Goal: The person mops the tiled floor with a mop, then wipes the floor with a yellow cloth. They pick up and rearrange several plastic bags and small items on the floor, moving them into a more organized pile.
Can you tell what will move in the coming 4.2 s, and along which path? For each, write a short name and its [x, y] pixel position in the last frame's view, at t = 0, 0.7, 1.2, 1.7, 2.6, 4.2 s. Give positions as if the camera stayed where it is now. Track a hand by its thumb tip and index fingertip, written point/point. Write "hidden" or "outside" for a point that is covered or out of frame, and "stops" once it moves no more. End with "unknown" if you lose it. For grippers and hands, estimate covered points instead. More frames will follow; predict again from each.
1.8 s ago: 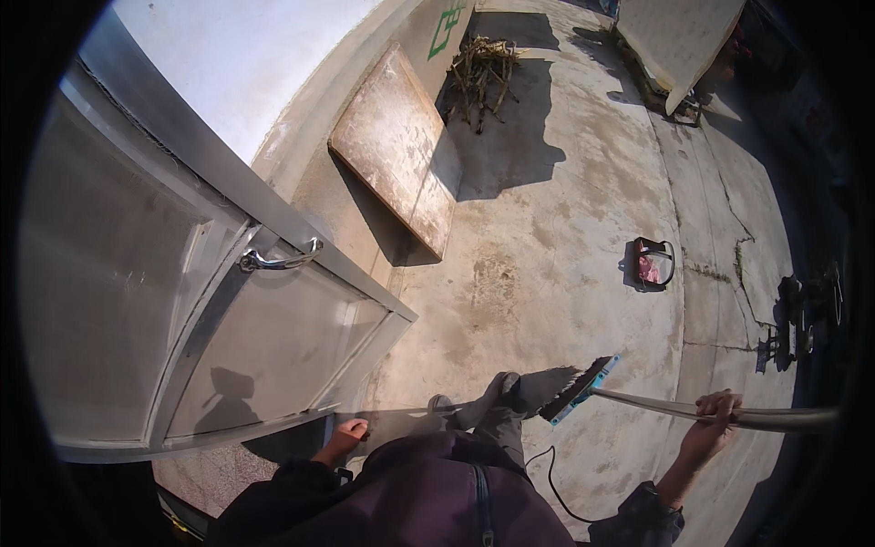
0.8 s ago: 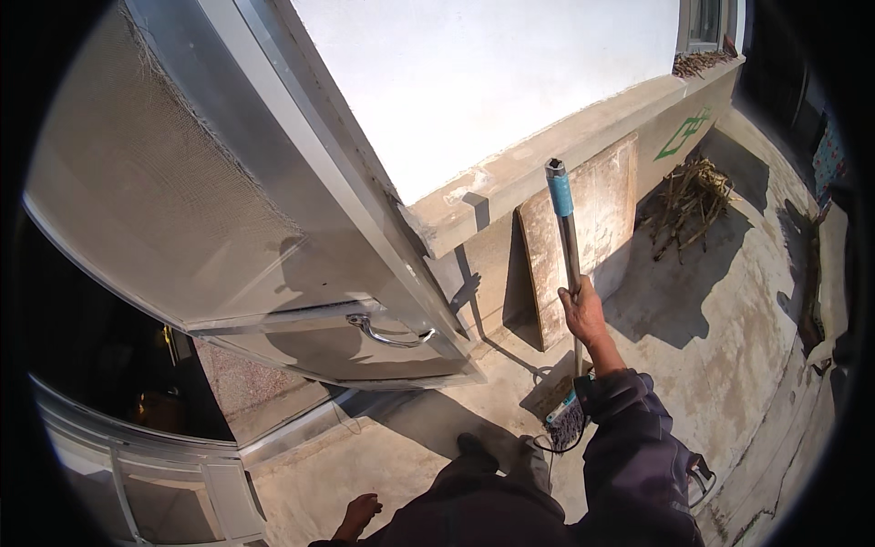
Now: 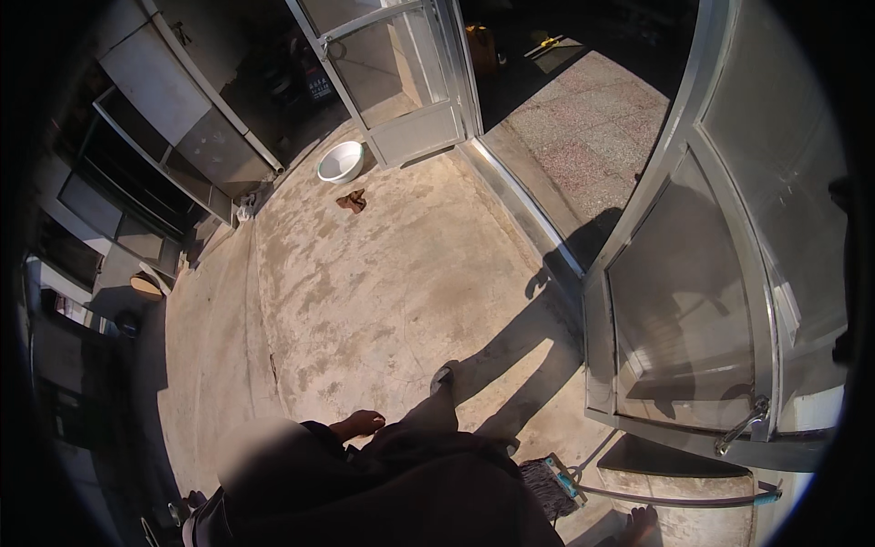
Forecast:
brown cloth: [353, 201] [353, 201] [353, 201] [353, 201] [353, 201] [315, 201]
left hand: [384, 423]/[383, 422] [323, 364]/[327, 368] [313, 310]/[318, 316] [296, 251]/[303, 259] [303, 222]/[297, 232] [291, 173]/[293, 177]
right hand: [652, 505]/[651, 506] [521, 371]/[526, 374] [454, 208]/[459, 211] [386, 178]/[395, 182] [357, 203]/[360, 200] [308, 171]/[313, 173]

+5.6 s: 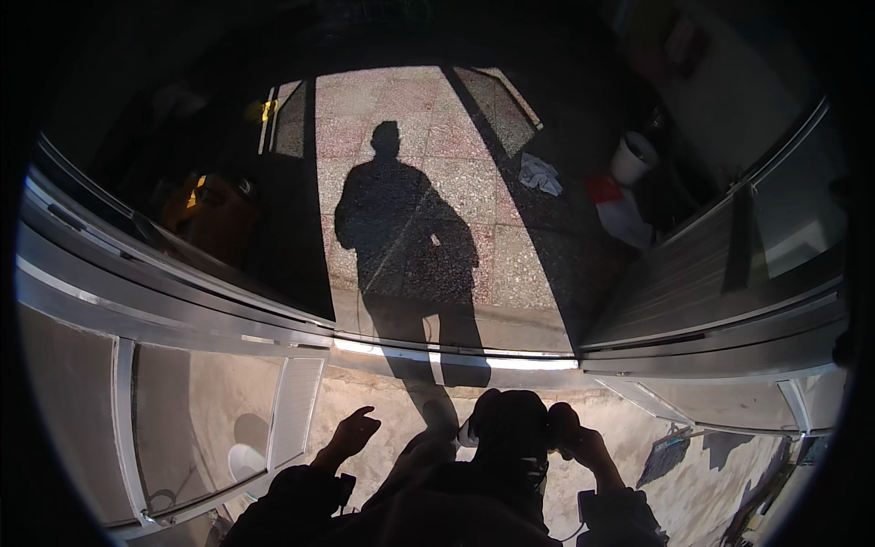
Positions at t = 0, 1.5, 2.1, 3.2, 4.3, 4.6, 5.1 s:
brown cloth: [562, 427] hidden [455, 241] [344, 91] [329, 52] [300, 55] [270, 76]
white cloth: [540, 174] [537, 172] [515, 171] [388, 38] [309, 25] [295, 25] [265, 53]
left hand: [379, 428]/[376, 416] [471, 191]/[467, 194] [485, 177]/[482, 181] [354, 29]/[356, 33] [318, 20]/[312, 25] [296, 23]/[294, 29] [263, 54]/[260, 65]
right hand: [561, 444]/[566, 452] [541, 189]/[551, 179] [512, 180]/[502, 186] [434, 46]/[431, 53] [334, 17]/[332, 22] [317, 18]/[317, 23] [273, 48]/[275, 52]

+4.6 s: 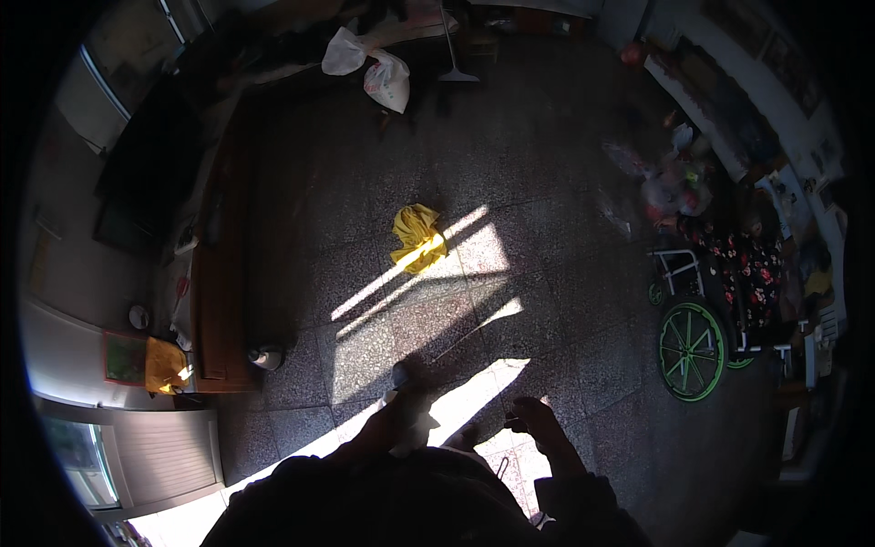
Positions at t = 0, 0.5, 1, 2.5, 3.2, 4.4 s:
brown cloth: [410, 406] [382, 287] [400, 282] [456, 98] [535, 43] [539, 1]
white cloth: [414, 436] [390, 311] [419, 277] [465, 110] [540, 44] [543, 6]
yellow cloth: [418, 238] [418, 238] [416, 233] [484, 116] [548, 54] [551, 14]
left hand: [418, 436]/[420, 417] [388, 302]/[380, 293] [422, 275]/[413, 280] [467, 100]/[468, 113] [545, 45]/[544, 55] [541, 5]/[532, 3]
right hand: [517, 410]/[513, 402] [456, 265]/[457, 269] [428, 221]/[432, 212] [497, 93]/[489, 104] [553, 42]/[546, 47] [549, 12]/[548, 9]

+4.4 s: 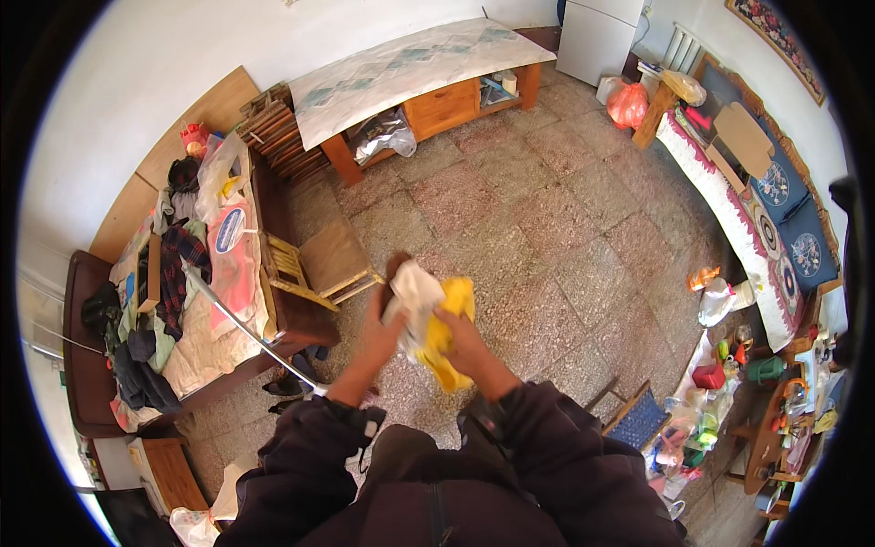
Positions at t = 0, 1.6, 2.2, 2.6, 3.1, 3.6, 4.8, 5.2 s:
yellow cloth: [448, 332] [503, 283] stops
left hand: [405, 315]/[380, 290] [537, 381]/[535, 373] [592, 301]/[587, 297] [620, 290]/[614, 287] [668, 338]/[663, 329] [667, 321]/[658, 313] [745, 368]/[749, 374] [755, 384]/[744, 392]

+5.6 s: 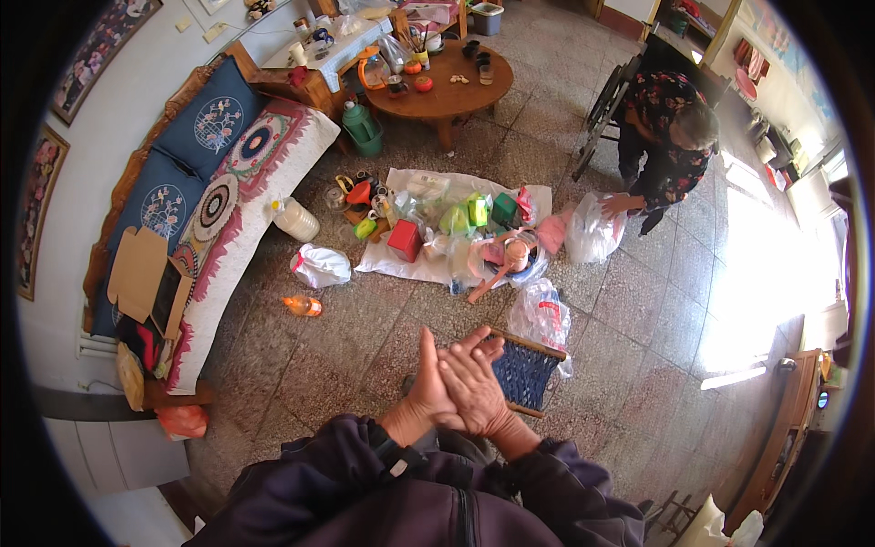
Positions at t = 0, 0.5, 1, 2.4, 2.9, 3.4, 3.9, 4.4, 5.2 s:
left hand: [409, 329]/[475, 327] [435, 366]/[464, 353] [485, 410]/[494, 380] [478, 380]/[476, 350] [423, 352]/[425, 345] [356, 366]/[354, 362] unknown
right hand: [437, 412]/[449, 348] [463, 362]/[436, 362] [496, 341]/[455, 349] [474, 368]/[459, 349] [495, 434]/[483, 403] [461, 541]/[466, 537] outside [428, 524]/[425, 512] [387, 516]/[387, 506]

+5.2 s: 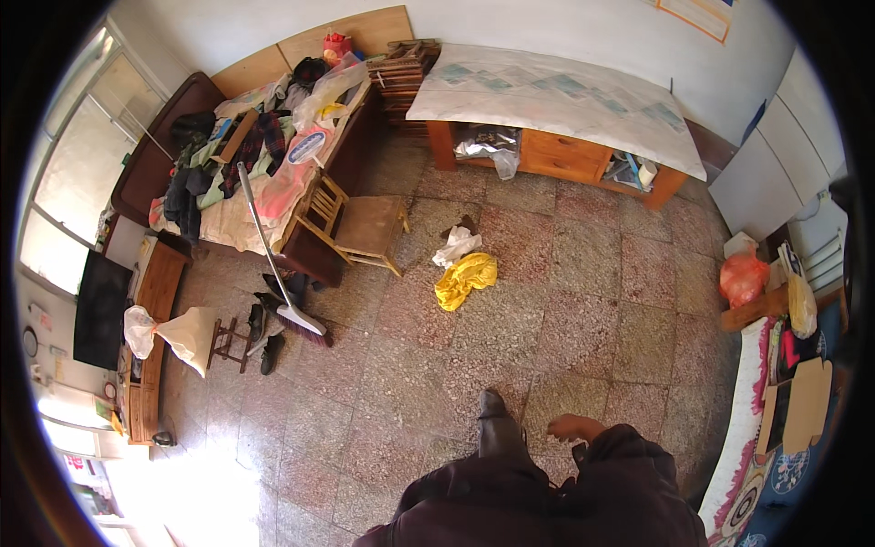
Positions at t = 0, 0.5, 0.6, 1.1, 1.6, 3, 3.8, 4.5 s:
folding stool with blue woven seat: [459, 542] [459, 542] [459, 542] [459, 542] [459, 542] [459, 542] [423, 501] [362, 364]
left hand: [384, 525]/[385, 522] [399, 504]/[401, 503] [401, 501]/[404, 501] [416, 534]/[417, 533] outside [630, 514]/[629, 508] [597, 538]/[598, 534] [568, 527]/[572, 524]
right hand: [547, 434]/[548, 434] [536, 385]/[540, 383] [536, 386]/[540, 385] [527, 375]/[531, 372] [462, 385]/[465, 380] [498, 534]/[495, 517] [462, 482]/[460, 478] [426, 398]/[430, 394]

